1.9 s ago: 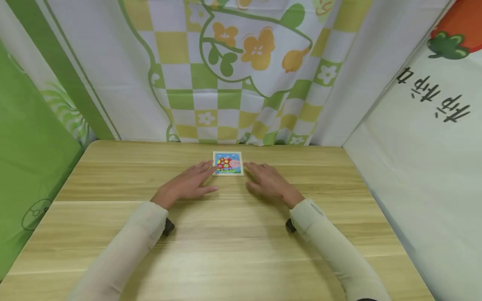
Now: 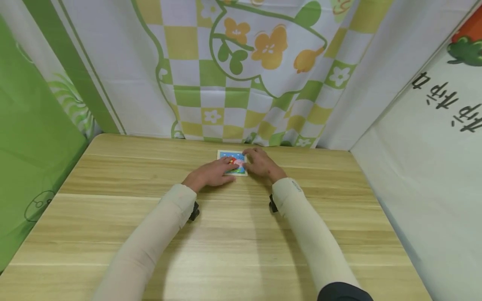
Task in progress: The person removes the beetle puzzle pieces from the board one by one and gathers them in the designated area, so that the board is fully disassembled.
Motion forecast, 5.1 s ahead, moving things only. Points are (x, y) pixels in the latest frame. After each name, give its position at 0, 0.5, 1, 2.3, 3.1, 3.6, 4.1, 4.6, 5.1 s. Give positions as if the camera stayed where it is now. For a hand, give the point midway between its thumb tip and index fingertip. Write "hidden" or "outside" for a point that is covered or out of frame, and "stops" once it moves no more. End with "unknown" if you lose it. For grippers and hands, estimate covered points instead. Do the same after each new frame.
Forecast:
square wooden puzzle board: (233, 163) (232, 163) (232, 163) (230, 178) (230, 187) stops
blue sky corner puzzle piece: (241, 156) (240, 157) (240, 156) (239, 170) (239, 179) stops
blue and red edge puzzle piece: (233, 156) (232, 156) (232, 155) (231, 169) (230, 178) stops
blue corner puzzle piece with yellow spot: (224, 155) (224, 155) (224, 155) (222, 168) (221, 177) stops
pink beetle face puzzle piece: (241, 163) (240, 163) (240, 163) (239, 178) (239, 186) stops
left hand: (240, 171) (238, 169) (237, 169) (235, 184) (233, 193) stops
right hand: (246, 159) (245, 159) (245, 159) (244, 174) (245, 181) stops

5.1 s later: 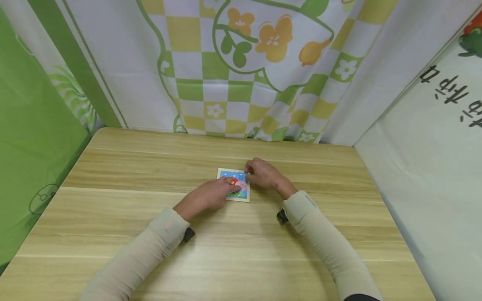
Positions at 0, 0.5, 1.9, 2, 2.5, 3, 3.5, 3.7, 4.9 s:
blue sky corner puzzle piece: (242, 176) (242, 176) (242, 176) (242, 176) (242, 176) (242, 176) (240, 175) (238, 174) (259, 170)
right hand: (249, 175) (249, 174) (249, 171) (249, 172) (248, 173) (247, 172) (246, 171) (245, 174) (266, 166)

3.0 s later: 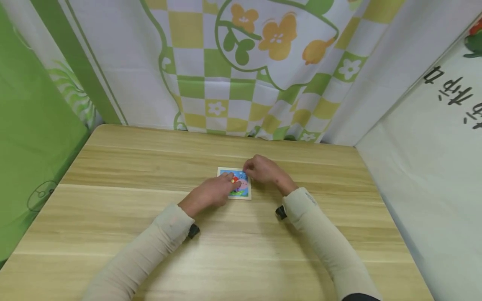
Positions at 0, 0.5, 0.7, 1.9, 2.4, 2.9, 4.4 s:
blue sky corner puzzle piece: (242, 175) (241, 174) (239, 173) (260, 169) (286, 168) (301, 167) (308, 167)
right hand: (248, 172) (247, 170) (245, 174) (267, 165) (292, 162) (307, 162) (313, 162)

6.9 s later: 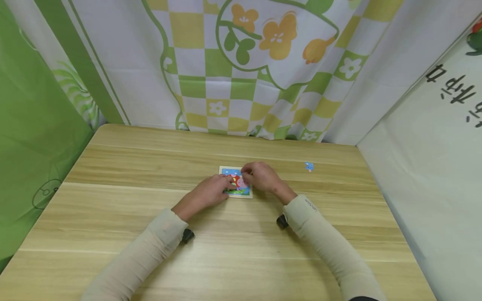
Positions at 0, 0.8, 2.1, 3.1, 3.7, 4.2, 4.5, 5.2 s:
blue and red edge puzzle piece: (236, 173) (236, 172) (238, 168) (272, 164) (289, 163) stops
right hand: (246, 174) (245, 172) (248, 166) (283, 163) (299, 162) stops

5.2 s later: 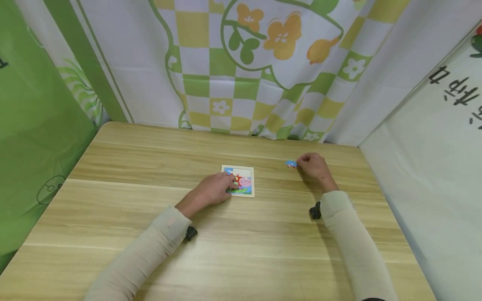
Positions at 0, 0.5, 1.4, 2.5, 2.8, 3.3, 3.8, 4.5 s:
blue corner puzzle piece with yellow spot: (228, 171) (228, 171) (228, 171) (228, 171) (228, 171) (229, 171) (232, 168) (263, 161)
right hand: (301, 162) (281, 159) (243, 173) (238, 172) (236, 172) (235, 171) (239, 167) (271, 160)

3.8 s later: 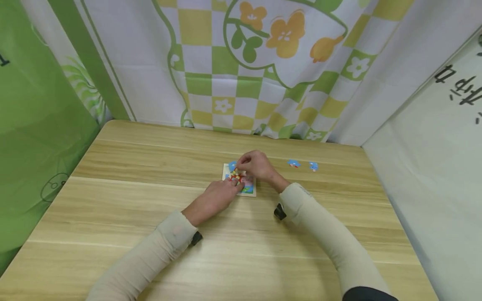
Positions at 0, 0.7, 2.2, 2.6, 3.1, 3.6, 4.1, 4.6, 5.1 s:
blue corner puzzle piece with yellow spot: (233, 167) (265, 160) (272, 162) stops
right hand: (241, 166) (273, 159) (280, 163) (280, 164) (266, 170) (256, 178) stops

